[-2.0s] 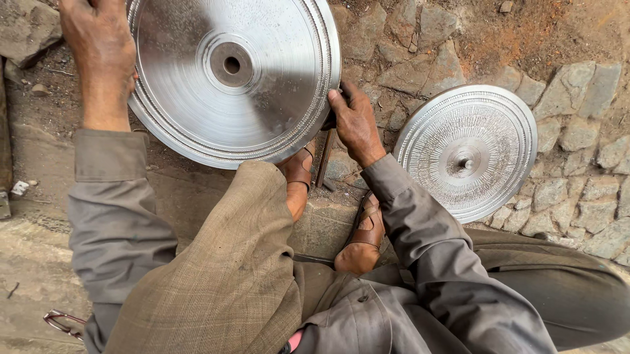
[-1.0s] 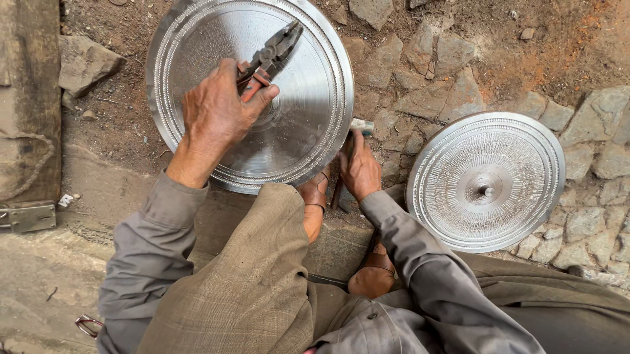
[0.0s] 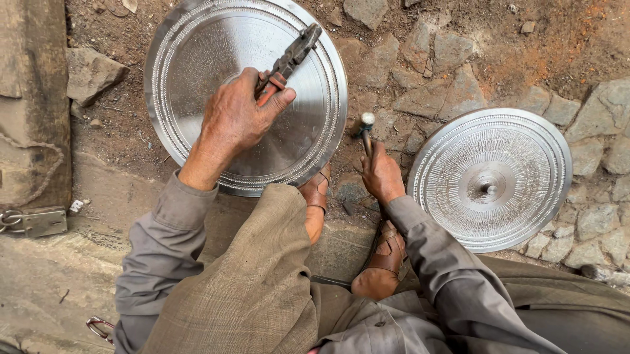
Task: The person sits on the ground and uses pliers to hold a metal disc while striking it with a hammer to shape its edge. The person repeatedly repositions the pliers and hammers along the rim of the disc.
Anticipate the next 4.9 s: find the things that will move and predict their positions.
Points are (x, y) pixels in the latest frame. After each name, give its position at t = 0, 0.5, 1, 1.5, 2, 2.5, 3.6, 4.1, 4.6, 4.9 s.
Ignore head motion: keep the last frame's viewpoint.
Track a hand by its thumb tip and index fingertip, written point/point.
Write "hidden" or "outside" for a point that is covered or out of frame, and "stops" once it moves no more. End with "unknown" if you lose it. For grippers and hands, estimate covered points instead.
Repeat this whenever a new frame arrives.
red-handled pliers: (282, 69) (314, 108) (310, 111) (276, 62) (271, 58) (272, 57) (276, 58) (288, 62) (284, 55) (281, 58)
small wooden-handled hammer: (369, 149) (400, 133) (402, 135) (400, 137) (387, 140) (385, 140) (401, 69) outside (393, 44) (394, 68)
left hand: (293, 96)/(261, 96) (321, 139)/(300, 129) (315, 140)/(293, 125) (290, 94)/(254, 75) (287, 88)/(247, 67) (286, 88)/(247, 70) (293, 89)/(252, 76) (298, 83)/(260, 80) (300, 85)/(260, 74) (295, 86)/(255, 74)
right hand: (361, 152)/(371, 142) (349, 90)/(342, 92) (344, 94)/(336, 96) (390, 138)/(399, 130) (382, 144)/(388, 139) (380, 148)/(385, 140) (403, 118)/(414, 78) (405, 37)/outside (403, 95)/(411, 47) (401, 110)/(413, 64)

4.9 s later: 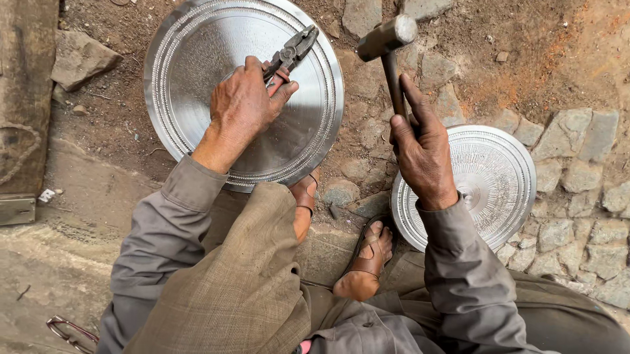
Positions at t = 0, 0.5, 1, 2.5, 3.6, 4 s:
small wooden-handled hammer: (394, 81) (388, 80) (408, 29) (384, 77) (398, 72) (388, 74)
right hand: (395, 120)/(408, 80) (389, 119)/(402, 79) (409, 63)/(423, 16) (386, 120)/(399, 80) (403, 115)/(410, 77) (396, 116)/(405, 77)

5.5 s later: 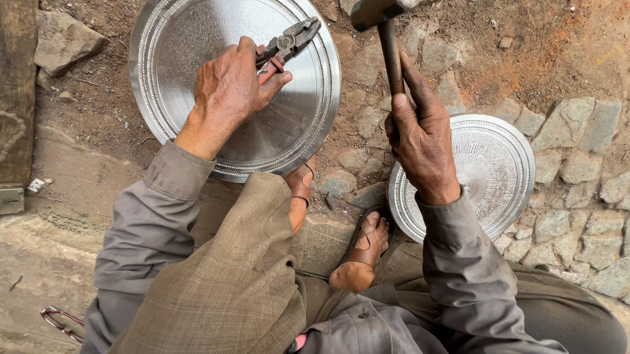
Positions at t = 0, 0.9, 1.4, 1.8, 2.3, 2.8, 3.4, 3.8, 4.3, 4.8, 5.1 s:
small wooden-handled hammer: (391, 59) (530, 0) (415, 52) (394, 57) (411, 41) (373, 37) (388, 63) (492, 31) (403, 49) (405, 67) (399, 70)
right hand: (400, 100)/(405, 62) (379, 46)/outside (419, 98)/(428, 56) (402, 101)/(411, 62) (418, 78)/(428, 17) (389, 89)/(389, 52) (401, 117)/(407, 81) (470, 41)/outside (410, 101)/(414, 66) (413, 114)/(418, 80) (406, 114)/(412, 78)

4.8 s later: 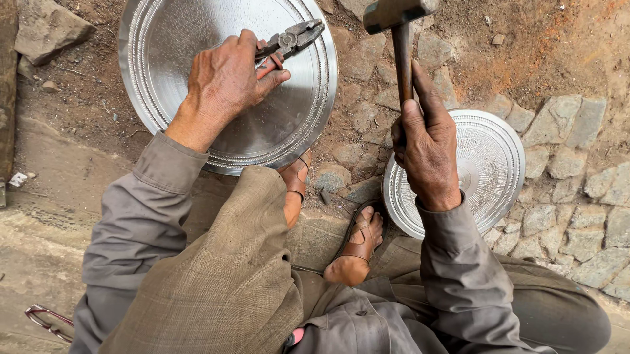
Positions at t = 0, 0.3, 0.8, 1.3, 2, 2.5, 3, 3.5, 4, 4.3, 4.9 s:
red-handled pliers: (282, 46) (283, 46) (287, 47) (292, 46) (286, 49) (287, 49) (285, 49) (292, 49) (296, 46) (288, 46) (320, 131)
small wooden-handled hammer: (403, 59) (396, 62) (467, 24) (371, 44) (402, 89) (394, 89) (393, 89) (415, 58) (354, 65) (412, 90) (352, 144)
left hand: (287, 78)/(252, 51) (288, 77)/(253, 51) (292, 79)/(256, 53) (296, 79)/(260, 55) (289, 81)/(256, 52) (290, 82)/(257, 52) (290, 79)/(256, 52) (296, 78)/(259, 59) (297, 73)/(262, 51) (296, 80)/(260, 58) (316, 160)/(301, 143)
right hand: (409, 107)/(415, 72) (403, 106)/(409, 70) (464, 53)/outside (387, 98)/(388, 61) (405, 130)/(410, 96) (398, 133)/(404, 98) (398, 133)/(404, 100) (426, 109)/(432, 60) (373, 109)/(369, 75) (401, 132)/(404, 107) (348, 136)/(361, 114)

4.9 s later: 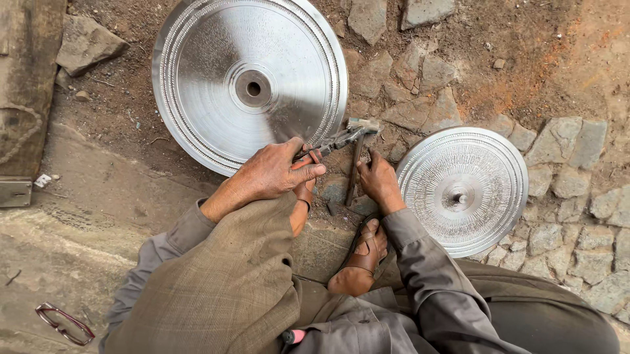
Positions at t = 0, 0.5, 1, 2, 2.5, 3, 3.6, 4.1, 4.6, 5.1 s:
red-handled pliers: (325, 147) (320, 183) (329, 193) hidden (259, 154) (340, 110) (335, 103) (330, 102) stops
small wooden-handled hammer: (356, 160) (358, 143) stops
left hand: (320, 173)/(306, 157) (305, 195)/(302, 177) (309, 204)/(301, 187) unknown
right hand: (351, 152)/(365, 133) (343, 190)/(339, 164) (344, 208)/(344, 178) (279, 283)/(278, 251) (313, 211)/(324, 193) (305, 206)/(311, 188) (303, 204)/(308, 183) (306, 202)/(310, 180) stops

